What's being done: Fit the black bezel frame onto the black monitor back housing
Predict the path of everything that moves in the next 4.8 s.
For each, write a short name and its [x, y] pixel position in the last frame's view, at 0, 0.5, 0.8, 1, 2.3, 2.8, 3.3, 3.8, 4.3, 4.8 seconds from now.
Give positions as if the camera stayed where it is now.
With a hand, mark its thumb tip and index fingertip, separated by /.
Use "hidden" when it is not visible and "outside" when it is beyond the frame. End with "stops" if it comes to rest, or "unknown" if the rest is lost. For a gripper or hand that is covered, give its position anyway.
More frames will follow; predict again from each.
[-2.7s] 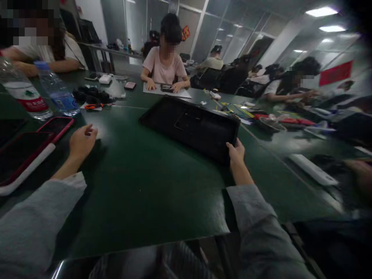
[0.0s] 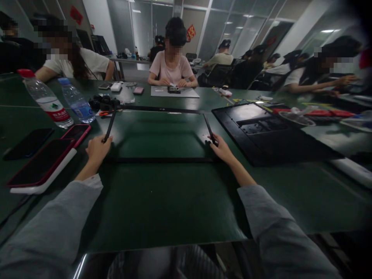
black rectangular bezel frame: [160, 134] [163, 139] [162, 140] [163, 140] [172, 118] [173, 108] [178, 106] [178, 121] [179, 125] [180, 131]
black monitor back housing: [264, 132] [264, 132] [264, 132] [264, 132] [264, 132] [235, 128] [212, 125] [179, 130] stops
left hand: [112, 136]/[111, 138] [116, 141]/[113, 140] [119, 140]/[114, 137] [133, 149]/[132, 139] [134, 141]/[127, 142] [130, 137]/[124, 139] [131, 138]/[124, 139] [138, 145]/[129, 143] [142, 152]/[138, 147] [142, 154]/[139, 149]
right hand: [209, 143]/[209, 133] [209, 143]/[208, 135] [210, 143]/[208, 137] [212, 141]/[211, 138] [296, 143]/[330, 133] unknown

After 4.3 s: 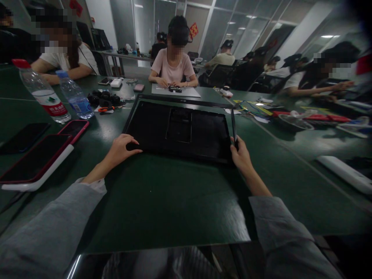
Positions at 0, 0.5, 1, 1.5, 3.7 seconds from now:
black rectangular bezel frame: [180, 124] [181, 130] [176, 129] [175, 128] [176, 133]
left hand: [142, 151]/[138, 146] [142, 152]/[138, 148] [128, 137]/[125, 131] [127, 138]/[124, 133] [127, 138]/[126, 135]
right hand: [230, 144]/[233, 134] [228, 147]/[230, 138] [225, 144]/[226, 134] [222, 142]/[224, 133] [222, 138]/[223, 131]

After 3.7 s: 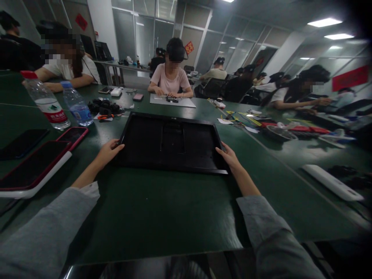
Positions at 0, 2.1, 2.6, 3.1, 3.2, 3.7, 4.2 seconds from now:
black rectangular bezel frame: [172, 141] hidden [226, 114] [175, 132] [170, 137] [164, 140] [164, 143]
black monitor back housing: [172, 142] [257, 146] stops
left hand: [125, 145]/[123, 142] [116, 144]/[112, 145] [115, 139]/[110, 140] [122, 140]/[119, 135] [121, 140]/[120, 138] [117, 144]/[116, 144] [120, 145]/[117, 142]

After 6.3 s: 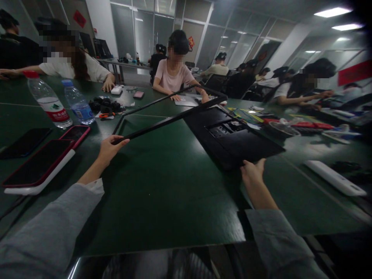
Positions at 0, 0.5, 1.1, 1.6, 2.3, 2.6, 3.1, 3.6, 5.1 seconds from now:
black rectangular bezel frame: [171, 112] [172, 117] [171, 128] [172, 132] [172, 132] [173, 132] [174, 138] [177, 139] [278, 137]
black monitor back housing: [228, 134] [173, 130] [172, 133] [172, 133] [171, 133] [173, 133] [174, 139] [177, 139] [265, 140]
left hand: [129, 140]/[124, 139] [132, 144]/[125, 141] [137, 151]/[134, 146] [138, 152]/[135, 148] [126, 137]/[124, 134] [127, 138]/[125, 136] [128, 140]/[121, 139] [121, 136]/[121, 136] [122, 140]/[119, 142]
right hand: [240, 160]/[262, 156] [227, 135]/[223, 135] [215, 144]/[218, 135] [214, 146]/[216, 138] [213, 145]/[216, 139] [215, 146]/[218, 139] [216, 145]/[217, 137] [218, 144]/[222, 137] [280, 162]/[308, 163]

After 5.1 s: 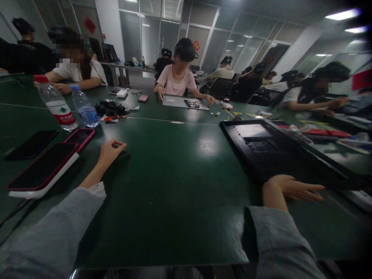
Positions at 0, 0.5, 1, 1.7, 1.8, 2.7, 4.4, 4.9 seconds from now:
black rectangular bezel frame: [288, 147] hidden hidden [171, 143] [169, 144] [166, 147] [167, 134] [172, 119]
left hand: [125, 146]/[122, 147] [125, 146]/[121, 147] [128, 144]/[123, 139] [122, 146]/[123, 145] [122, 146]/[122, 145] [126, 148]/[122, 142] [137, 151]/[129, 152] [132, 145]/[126, 147]

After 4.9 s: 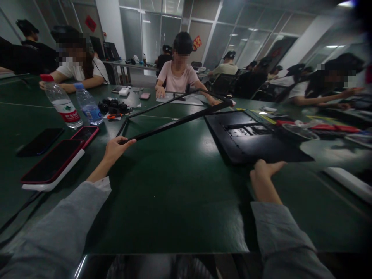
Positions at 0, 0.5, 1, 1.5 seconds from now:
black rectangular bezel frame: [174, 115] [178, 120] [174, 130] [174, 133]
left hand: [135, 140]/[129, 143] [137, 144]/[129, 143] [140, 149]/[135, 145] [140, 149]/[136, 146]

